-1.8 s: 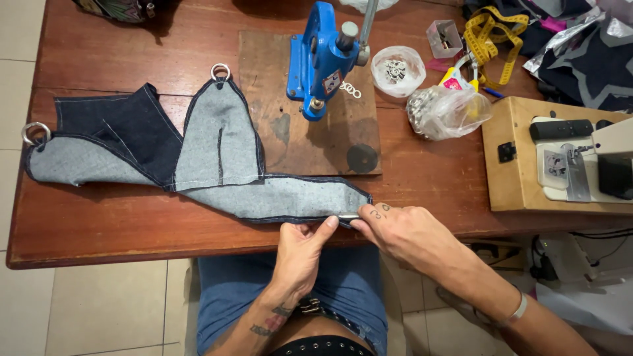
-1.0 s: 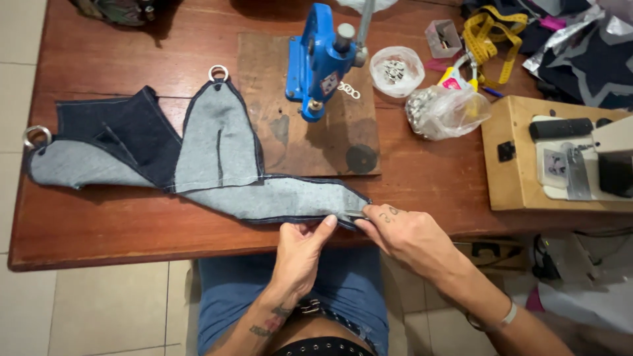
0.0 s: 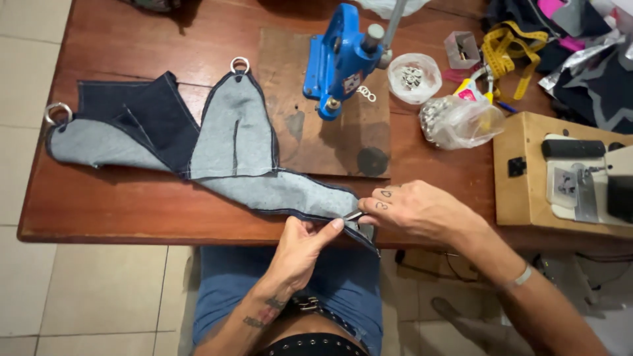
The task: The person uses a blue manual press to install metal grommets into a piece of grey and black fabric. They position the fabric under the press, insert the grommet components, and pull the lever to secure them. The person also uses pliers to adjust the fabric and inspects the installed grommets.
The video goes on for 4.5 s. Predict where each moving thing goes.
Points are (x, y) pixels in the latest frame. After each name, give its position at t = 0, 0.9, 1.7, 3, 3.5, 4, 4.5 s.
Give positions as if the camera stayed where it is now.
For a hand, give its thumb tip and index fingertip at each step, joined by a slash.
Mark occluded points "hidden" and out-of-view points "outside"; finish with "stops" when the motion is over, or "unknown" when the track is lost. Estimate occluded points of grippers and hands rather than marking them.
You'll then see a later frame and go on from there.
small blue thread snips: (357, 214) (367, 200) (361, 213) (354, 214) (354, 215) (411, 191) (440, 181)
left hand: (344, 222)/(341, 209) (345, 220)/(339, 201) (344, 220)/(339, 202) (347, 222)/(342, 200) (346, 224)/(343, 202) (342, 215)/(339, 205) (307, 191)/(312, 184)
right hand: (362, 220)/(365, 209) (370, 212)/(364, 200) (369, 218)/(364, 207) (361, 217)/(362, 206) (362, 219)/(360, 209) (410, 198)/(417, 185) (399, 174)/(401, 159)

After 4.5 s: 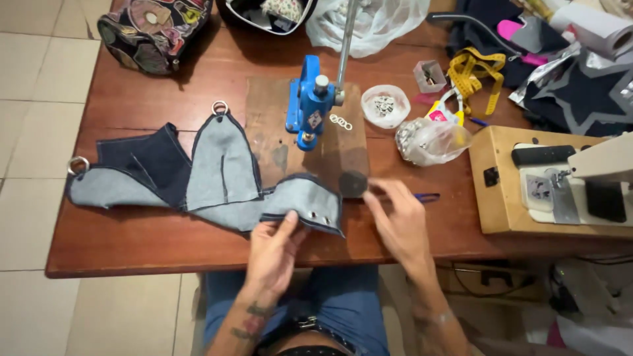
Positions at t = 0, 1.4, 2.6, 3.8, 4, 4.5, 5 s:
grey and black denim garment piece: (210, 188) (214, 188) (158, 184) (195, 189) (188, 174) (215, 176) (219, 175)
left hand: (293, 217)/(299, 210) (241, 225)/(228, 216) (229, 240)/(240, 214) (263, 207)/(285, 136) (277, 202)/(282, 178) (288, 139)/(283, 132) (286, 144)/(279, 135)
right hand: (373, 195)/(374, 182) (421, 147)/(420, 136) (310, 139)/(318, 129) (301, 191)/(296, 184) (314, 191)/(314, 155) (319, 135)/(329, 131) (327, 133)/(336, 136)

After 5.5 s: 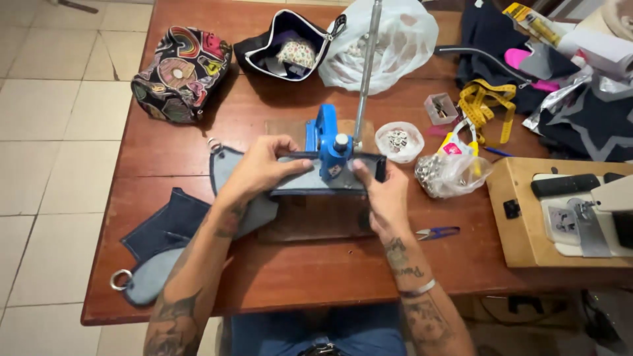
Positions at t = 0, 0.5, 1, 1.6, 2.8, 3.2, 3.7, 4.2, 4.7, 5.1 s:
grey and black denim garment piece: (252, 210) (254, 201) (231, 199) (229, 197) (239, 203) stops
left hand: (309, 168)/(302, 159) (308, 170)/(301, 141) (326, 191)/(326, 159) (313, 185)/(321, 178) (324, 177)/(332, 164) (324, 178)/(330, 162) (327, 176)/(331, 161) (325, 176)/(332, 168) (324, 175)/(330, 164) (327, 179)/(331, 164)
right hand: (353, 156)/(363, 159) (335, 164)/(353, 150) (331, 167)/(351, 152) (337, 167)/(358, 151) (346, 167)/(373, 142) (336, 181)/(337, 175) (338, 178)/(336, 175) stops

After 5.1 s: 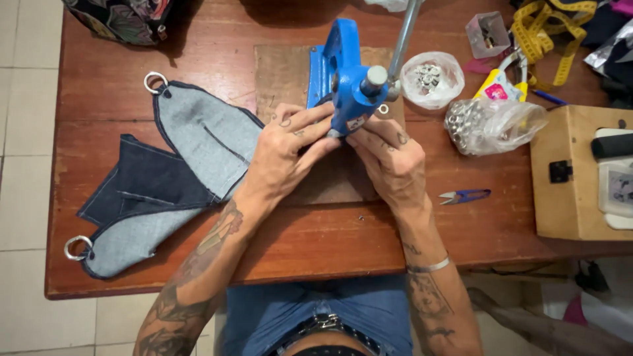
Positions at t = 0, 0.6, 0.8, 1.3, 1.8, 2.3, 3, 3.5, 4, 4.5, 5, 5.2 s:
small silver washer ring: hidden hidden hidden hidden hidden hidden hidden hidden (392, 107) (401, 126) (381, 148) hidden
right hand: (352, 134)/(346, 130) (353, 135)/(345, 132) (353, 137)/(343, 133) (355, 137)/(344, 133) (354, 137)/(344, 133) (350, 139)/(345, 135) (342, 139)/(347, 132) (394, 111)/(394, 99) (392, 113)/(402, 104) (410, 128)/(401, 128) (383, 146)/(381, 146) (362, 136)/(366, 137)

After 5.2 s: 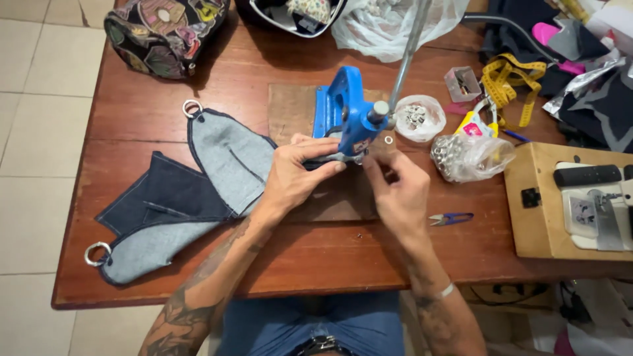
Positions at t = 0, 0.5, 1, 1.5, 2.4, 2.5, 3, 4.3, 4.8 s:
right hand: (367, 156)/(369, 157) (350, 150)/(356, 151) (351, 151)/(357, 155) (352, 148)/(354, 152) (351, 151)/(356, 151) (352, 152)/(357, 154) (343, 161)/(350, 151) (350, 169)/(351, 159) (410, 121)/(402, 126)

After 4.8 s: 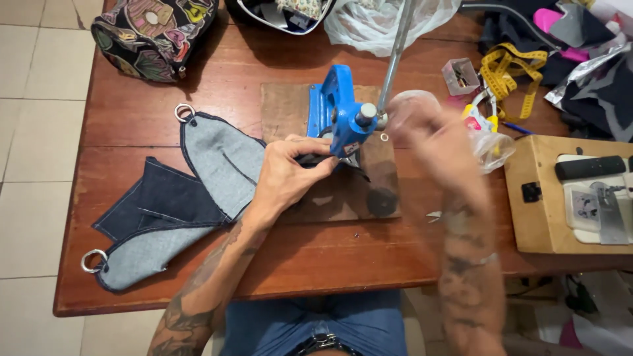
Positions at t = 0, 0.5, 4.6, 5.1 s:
left hand: (336, 161)/(338, 151) (336, 161)/(339, 152) (341, 175)/(337, 138) (334, 164)/(333, 142)

